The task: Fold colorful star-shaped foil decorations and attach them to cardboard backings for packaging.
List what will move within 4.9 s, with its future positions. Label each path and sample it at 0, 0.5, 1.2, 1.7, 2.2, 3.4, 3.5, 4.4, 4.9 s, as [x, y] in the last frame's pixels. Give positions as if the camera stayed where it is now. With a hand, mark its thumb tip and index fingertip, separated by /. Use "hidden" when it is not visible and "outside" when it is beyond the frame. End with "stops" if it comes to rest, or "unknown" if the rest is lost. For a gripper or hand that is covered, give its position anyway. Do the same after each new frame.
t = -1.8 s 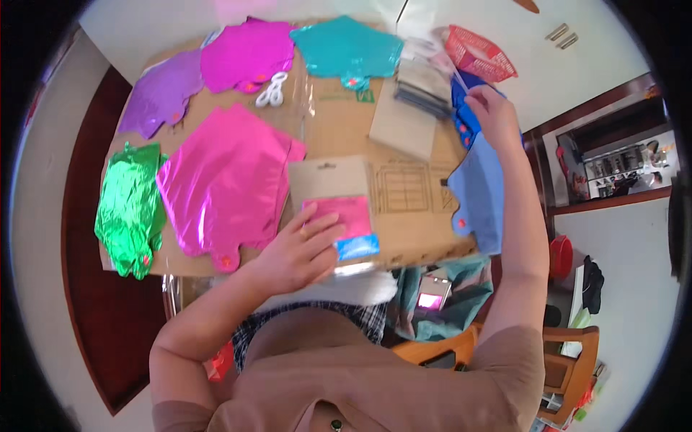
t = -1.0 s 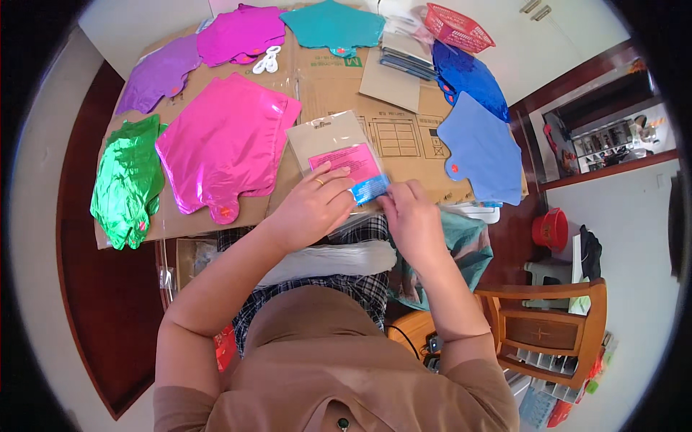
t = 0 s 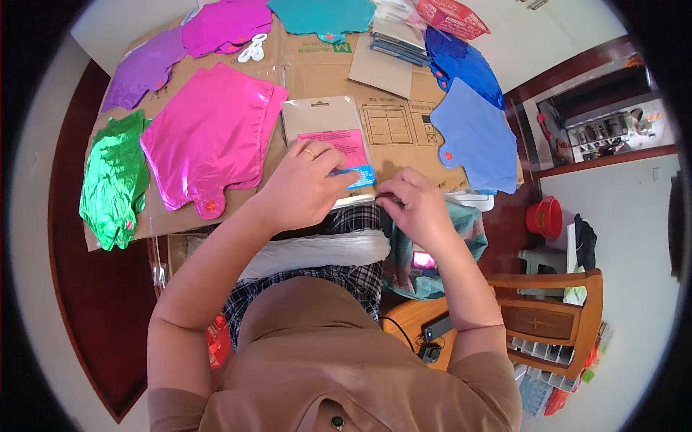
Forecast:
clear packet with cardboard backing and pink foil: [329, 147] [330, 149] [331, 150] [331, 151] [331, 151] [325, 154] [322, 154] [344, 156] [355, 176]
left hand: [335, 193]/[355, 176] [338, 198]/[357, 180] [338, 198]/[358, 184] [337, 198]/[357, 183] [338, 195]/[357, 183] [325, 246]/[333, 207] [328, 235]/[332, 211] [333, 214]/[353, 180] [350, 242]/[367, 194]
right hand: [386, 201]/[387, 191] [385, 200]/[390, 196] [383, 200]/[386, 195] [387, 218]/[390, 213] [382, 213]/[389, 202] [401, 250]/[394, 223] [416, 230]/[410, 195] [374, 193]/[384, 176] [375, 212]/[364, 219]

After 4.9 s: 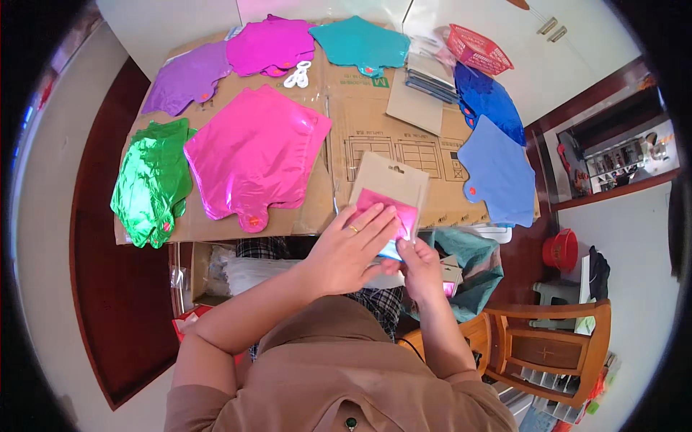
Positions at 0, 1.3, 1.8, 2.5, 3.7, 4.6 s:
clear packet with cardboard backing and pink foil: [387, 205] [398, 278] [380, 292] hidden hidden hidden
pink foil star balloon: [257, 153] [257, 153] [257, 153] [257, 153] [262, 144] [374, 73]
left hand: [379, 265]/[397, 223] [377, 280]/[362, 205] [384, 287]/[361, 213] [307, 255]/[310, 240] [201, 178]/[195, 167] [209, 181]/[203, 165]
right hand: [402, 240]/[391, 246] [395, 289]/[406, 242] [395, 294]/[399, 253] [455, 290]/[459, 291] [227, 164]/[245, 154] [411, 58]/[397, 53]

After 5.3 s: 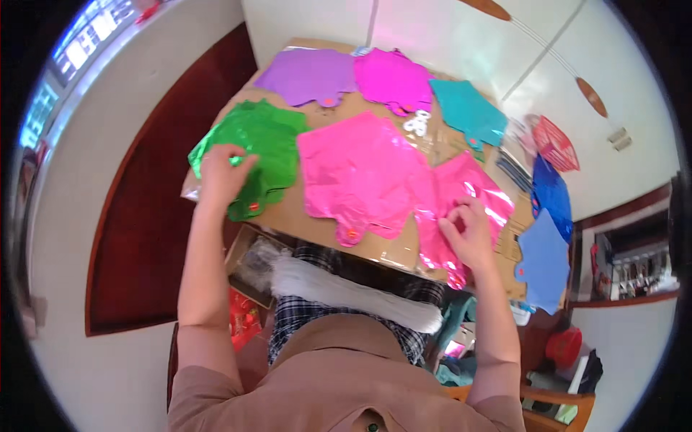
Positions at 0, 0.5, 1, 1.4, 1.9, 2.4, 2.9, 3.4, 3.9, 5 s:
green foil star balloon: [255, 146] [250, 146] [249, 148] [246, 144] [259, 155] [124, 119] [357, 146] [460, 215] [449, 217] [407, 195]
left hand: [252, 159]/[238, 155] [266, 160]/[254, 153] [257, 150]/[252, 153] [268, 152]/[261, 147] [243, 141]/[247, 147] [96, 138]/[106, 117] [389, 218]/[397, 208] [409, 236]/[416, 212] [412, 236]/[413, 211] [286, 102]/[283, 98]
right hand: [444, 222]/[455, 221] [436, 187]/[443, 186] [283, 152]/[293, 156] [270, 144]/[283, 151] [279, 146]/[291, 136] [267, 176]/[275, 160] [399, 158]/[395, 151] [492, 221]/[497, 229] [476, 220]/[487, 215] [308, 93]/[315, 92]

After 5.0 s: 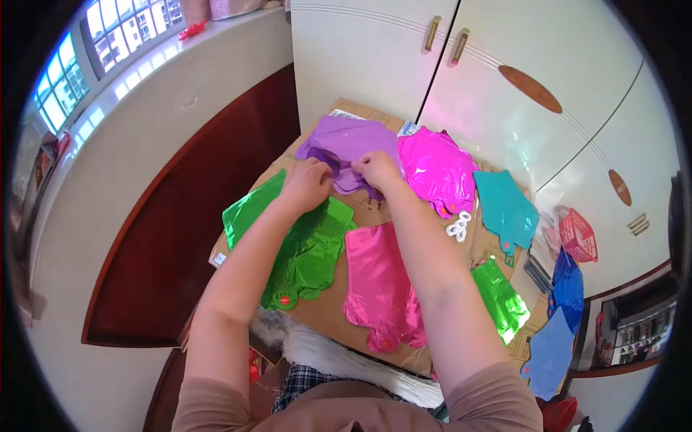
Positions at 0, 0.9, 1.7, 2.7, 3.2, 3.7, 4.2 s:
light purple foil star balloon: [348, 149] [484, 312] [469, 323] stops
magenta foil star balloon: [438, 168] [438, 168] [438, 160] [504, 140] [560, 173] [514, 261] [586, 306]
magenta foil star balloon: hidden hidden hidden hidden hidden [506, 212] [467, 139]
left hand: [331, 179]/[328, 172] [343, 168]/[341, 156] [403, 179]/[401, 173] [416, 184]/[415, 173] [435, 172]/[430, 162] [529, 236]/[517, 238] [423, 141]/[426, 140]
right hand: [353, 168]/[360, 168] [467, 346]/[470, 346] [422, 179]/[434, 178] [534, 149]/[528, 140] [580, 179]/[574, 172] [531, 243]/[529, 242] [628, 326]/[626, 312]

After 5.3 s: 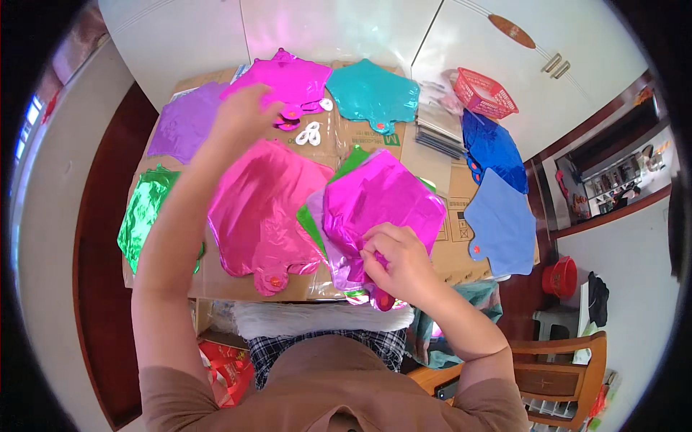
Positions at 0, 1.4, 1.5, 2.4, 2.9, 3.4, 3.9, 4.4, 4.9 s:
magenta foil star balloon: [381, 214] [423, 271] stops
teal foil star balloon: [373, 93] [371, 87] [374, 87] [493, 77] [367, 196] [385, 231] [405, 217] [424, 187] [424, 187]
left hand: [280, 103]/[266, 96] [365, 204]/[361, 181] [359, 174]/[357, 158] [346, 114]/[345, 106] [334, 126]/[335, 116] [346, 253]/[355, 233] [361, 242]/[370, 204] [395, 234]/[406, 200] [471, 204]/[464, 197]
right hand: [368, 255]/[373, 252] [356, 109]/[367, 107] [360, 105]/[368, 105] [513, 74]/[502, 72] [394, 238]/[401, 238] [375, 262]/[380, 255] [381, 257]/[382, 226] [492, 153]/[502, 160] [481, 212]/[493, 218]

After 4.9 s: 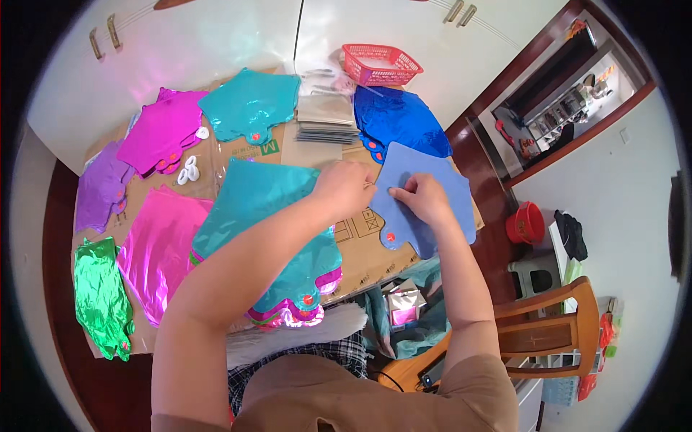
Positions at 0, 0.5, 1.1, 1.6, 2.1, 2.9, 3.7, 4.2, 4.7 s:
dark blue foil star balloon: [400, 121] [395, 118] [404, 113] [495, 75] [259, 227] [262, 232] stops
pale blue foil star balloon: [424, 194] [424, 194] [424, 194] [424, 194] [424, 194] [424, 194] [424, 205] [426, 209] [434, 210]
left hand: [373, 189]/[364, 183] [381, 220]/[388, 201] [386, 151]/[380, 139] [375, 135]/[376, 122] [222, 154]/[221, 142] [250, 264]/[255, 246] [260, 252]/[264, 236] [356, 219]/[360, 209] [392, 211]/[401, 193]
right hand: [395, 192]/[411, 193] [388, 127]/[401, 126] [419, 105]/[420, 109] [515, 81]/[504, 69] [264, 273]/[264, 265] [334, 81]/[339, 82] [398, 200]/[413, 208] [401, 198]/[412, 202] [411, 195]/[411, 200]

